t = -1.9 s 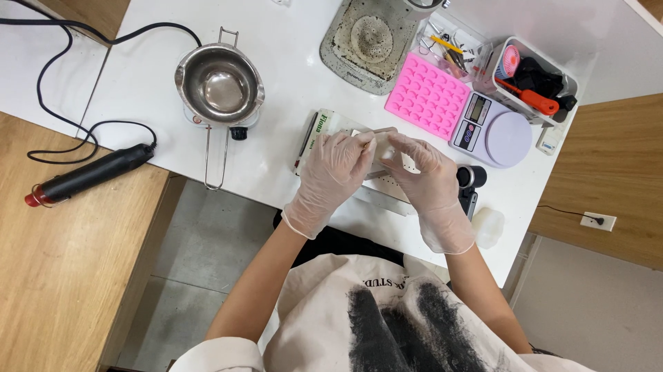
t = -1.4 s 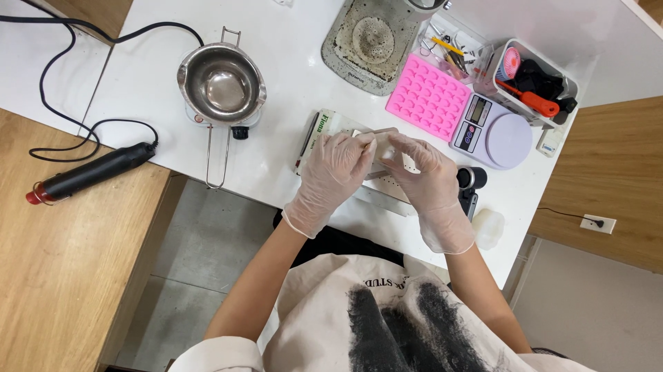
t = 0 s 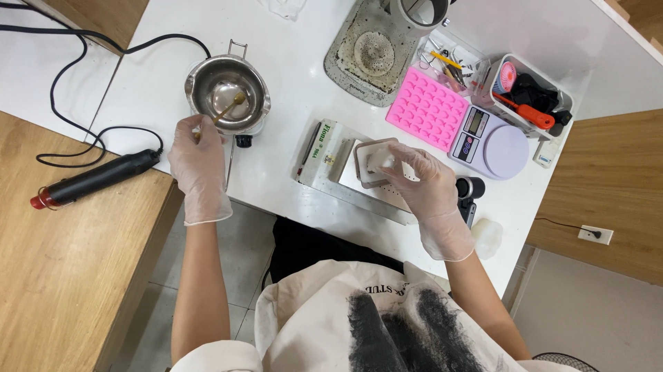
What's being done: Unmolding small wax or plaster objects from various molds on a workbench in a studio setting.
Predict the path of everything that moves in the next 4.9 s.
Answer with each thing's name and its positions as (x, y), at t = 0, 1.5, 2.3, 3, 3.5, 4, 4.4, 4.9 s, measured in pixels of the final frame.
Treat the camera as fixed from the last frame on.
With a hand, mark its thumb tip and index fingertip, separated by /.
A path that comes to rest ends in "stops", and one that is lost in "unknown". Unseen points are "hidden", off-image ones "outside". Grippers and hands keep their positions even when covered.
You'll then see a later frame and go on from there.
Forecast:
black handheld fan: (468, 198) (468, 198) (468, 198) (468, 198) (466, 204) (480, 228) (454, 278) (349, 292)
steel melting pot with wire handle: (227, 94) (241, 97) (234, 106) stops
left hand: (208, 120)/(208, 121) (226, 130)/(198, 111) (360, 228)/(337, 220) (470, 253)/(465, 240) (467, 242)/(466, 224) (455, 250)/(464, 240) (427, 295)/(455, 282) (317, 330)/(337, 270)
right hand: (384, 171)/(391, 144) (388, 172)/(396, 147) (384, 175)/(392, 156) (381, 173)/(390, 154) (384, 175)/(393, 158) (381, 178)/(388, 156) (395, 181)/(397, 160) (383, 182)/(390, 159)

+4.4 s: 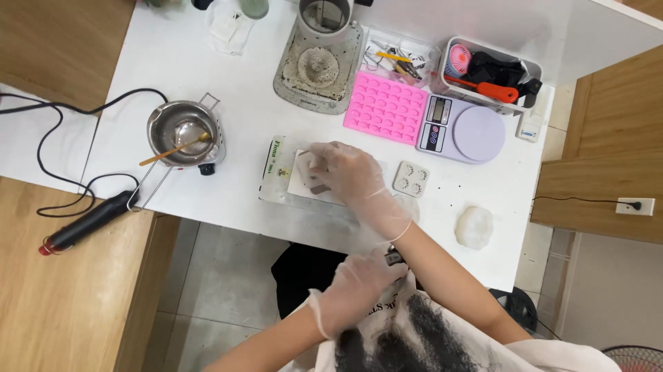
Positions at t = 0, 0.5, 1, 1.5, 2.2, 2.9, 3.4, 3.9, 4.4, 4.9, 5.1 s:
black handheld fan: (394, 256) (231, 271) (223, 188) (233, 155) (277, 155) (285, 159) (287, 161) (252, 166) (244, 162) (248, 160) (254, 161)
left hand: (378, 279)/(405, 262) (217, 313)/(232, 256) (201, 220)/(227, 185) (238, 192)/(241, 162) (282, 191)/(281, 168) (289, 195)/(288, 173) (292, 195)/(287, 172) (260, 178)/(268, 168) (260, 174)/(261, 170) (263, 180)/(254, 166) (264, 182)/(245, 165)
right hand: (317, 170)/(312, 150) (304, 173)/(307, 150) (305, 173)/(309, 150) (308, 177)/(305, 149) (304, 173)/(302, 144) (304, 171)/(302, 146) (302, 169)/(299, 144) (303, 172)/(303, 146) stops

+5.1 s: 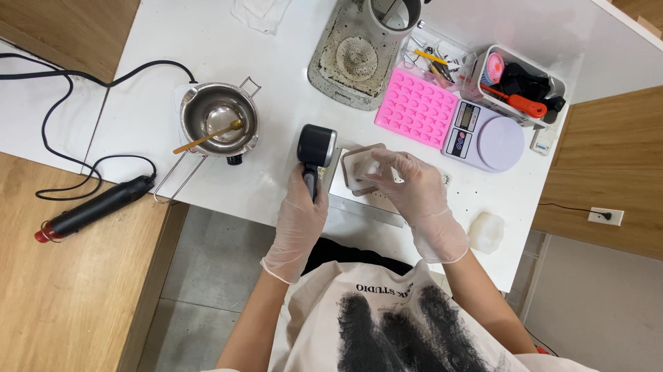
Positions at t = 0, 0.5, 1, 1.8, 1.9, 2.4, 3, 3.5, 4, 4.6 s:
black handheld fan: (314, 160) (331, 162) (337, 167) (335, 167) stops
left hand: (321, 183)/(301, 162) (338, 184)/(310, 155) (338, 177)/(332, 163) (339, 176)/(336, 172) (339, 174)/(338, 172) (337, 170)/(339, 170) (333, 166)/(335, 168) stops
right hand: (369, 177)/(375, 152) (369, 178)/(374, 154) (370, 179)/(374, 155) (369, 180)/(372, 156) (368, 179)/(372, 157) (367, 178)/(370, 155) (365, 174)/(369, 150) (362, 176)/(366, 145) (363, 178)/(368, 139) (365, 178)/(369, 147)

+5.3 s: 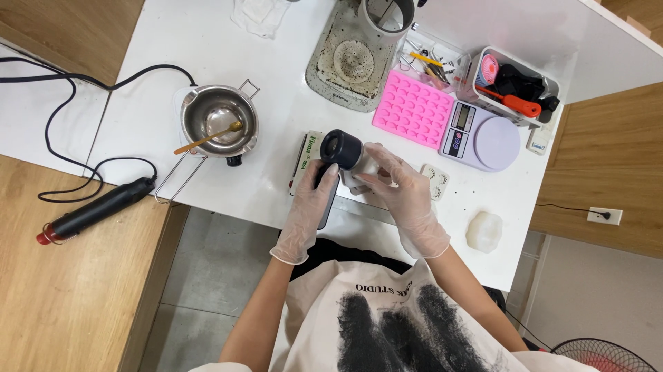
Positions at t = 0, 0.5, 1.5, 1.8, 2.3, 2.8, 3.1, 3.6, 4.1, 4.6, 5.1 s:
right hand: (362, 181)/(369, 146) (365, 184)/(370, 149) (371, 186)/(374, 153) (370, 187)/(373, 154) (370, 187)/(374, 155) (366, 184)/(373, 152) (369, 187)/(373, 153) (375, 186)/(379, 153) (376, 187)/(379, 154) (371, 188)/(377, 156) (369, 187)/(375, 155)

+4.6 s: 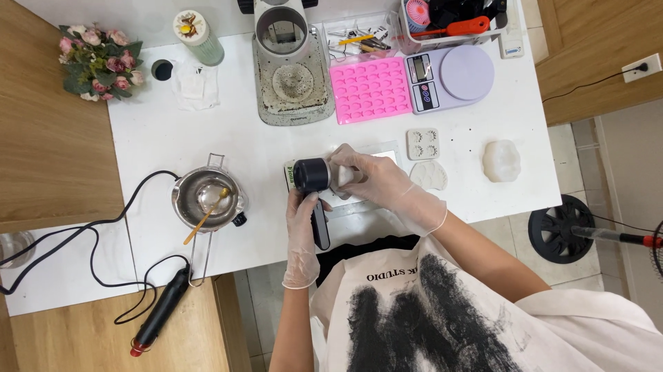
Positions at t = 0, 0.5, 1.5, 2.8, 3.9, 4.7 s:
right hand: (346, 191)/(337, 160) (339, 194)/(331, 162) (338, 192)/(330, 162) (338, 189)/(330, 159) (333, 181)/(329, 150) (335, 184)/(327, 149)

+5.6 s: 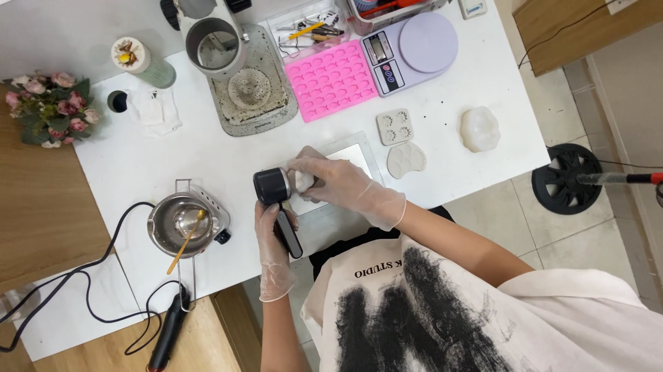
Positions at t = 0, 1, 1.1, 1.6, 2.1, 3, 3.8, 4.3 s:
right hand: (303, 198)/(288, 165) (303, 202)/(293, 167) (303, 201)/(292, 167) (301, 200)/(287, 168) (300, 199)/(287, 169) (305, 202)/(285, 170) (298, 206)/(274, 175) (299, 206)/(278, 172)

